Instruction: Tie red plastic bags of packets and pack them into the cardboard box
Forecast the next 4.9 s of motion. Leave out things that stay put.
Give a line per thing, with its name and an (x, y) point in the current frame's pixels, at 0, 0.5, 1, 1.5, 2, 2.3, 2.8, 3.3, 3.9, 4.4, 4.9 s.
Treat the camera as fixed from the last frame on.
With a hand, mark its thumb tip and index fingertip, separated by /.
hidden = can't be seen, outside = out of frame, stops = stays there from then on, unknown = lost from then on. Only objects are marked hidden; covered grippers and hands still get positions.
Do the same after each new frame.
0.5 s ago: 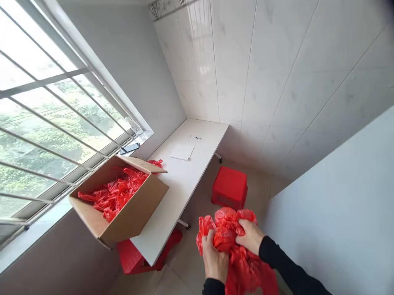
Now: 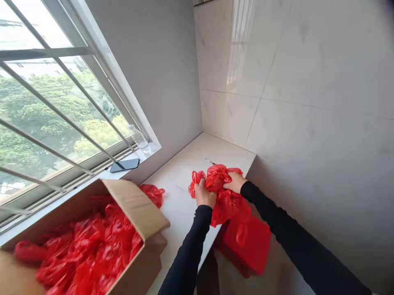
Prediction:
bunch of red plastic bags: (219, 190) (201, 151) (199, 151) (204, 150) stops
open cardboard box: (86, 242) (86, 242) (86, 242) (86, 242) (86, 242) (86, 242) (86, 242) (86, 242) (86, 242) (111, 282) outside
left hand: (212, 186)/(209, 185) (194, 148)/(192, 149) (195, 150)/(189, 147) (203, 192)/(200, 186) (190, 211)/(185, 206) (189, 206)/(185, 202) (190, 198)/(184, 195) (197, 195)/(189, 195) (184, 211)/(176, 209) (167, 218)/(158, 219) (161, 216)/(149, 217)
right hand: (221, 183)/(224, 183) (197, 145)/(199, 145) (202, 142)/(202, 136) (234, 179)/(233, 173) stops

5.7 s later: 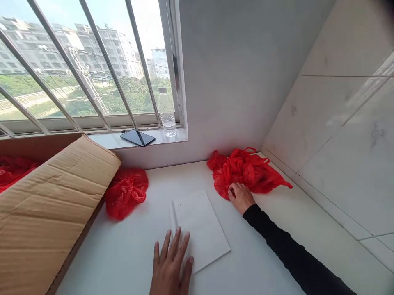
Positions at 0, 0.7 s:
red plastic bag of packets: (227, 184) (218, 255)
left hand: (187, 258)/(190, 234) (216, 272)/(217, 270)
right hand: (231, 190)/(230, 192) (236, 265)/(232, 265)

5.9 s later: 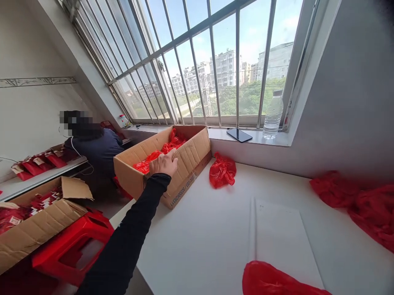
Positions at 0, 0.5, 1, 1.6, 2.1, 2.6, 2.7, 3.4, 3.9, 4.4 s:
red plastic bag of packets: hidden hidden outside (296, 291) (289, 294) outside outside outside outside outside
open cardboard box: (166, 166) (197, 176) stops
left hand: (178, 158)/(174, 150) (196, 164)/(197, 154) (234, 185)/(234, 177) (254, 259)/(261, 260) (251, 291)/(259, 284) outside/(248, 276) outside/(255, 274) (248, 282)/(262, 282) (253, 283)/(268, 288) outside

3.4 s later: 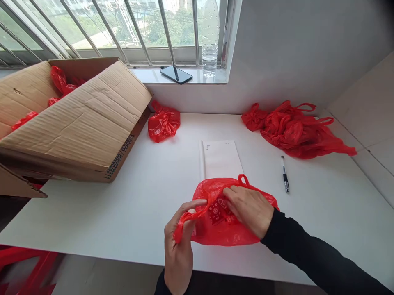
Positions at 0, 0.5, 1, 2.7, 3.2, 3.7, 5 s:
red plastic bag of packets: (225, 213) (226, 212) (230, 219) (244, 221) (221, 217) (220, 223) (223, 209)
left hand: (191, 213)/(203, 206) (195, 212)/(208, 207) (200, 219)/(214, 215) (269, 226)/(255, 191) (224, 193)/(248, 209) (234, 219)/(223, 214) (211, 215)/(212, 190)
right hand: (231, 199)/(230, 206) (236, 197)/(240, 205) (252, 219)/(246, 227) unknown

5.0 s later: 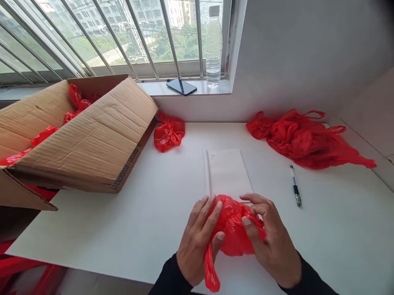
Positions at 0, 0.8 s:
left hand: (220, 232)/(220, 205) (224, 230)/(229, 208)
right hand: (246, 220)/(245, 217) (235, 232)/(233, 228)

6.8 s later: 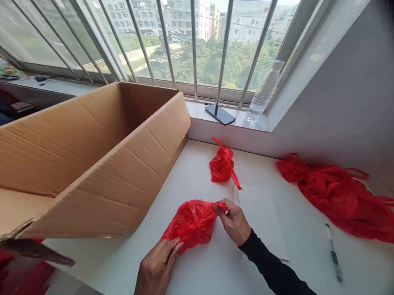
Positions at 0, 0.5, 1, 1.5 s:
red plastic bag of packets: (192, 223) (189, 230) (159, 232) (91, 152)
left hand: (177, 249)/(182, 244) (172, 253)/(178, 241) (136, 224)/(142, 225) (99, 129)/(95, 129)
right hand: (214, 206)/(214, 217) (214, 213)/(217, 227) unknown

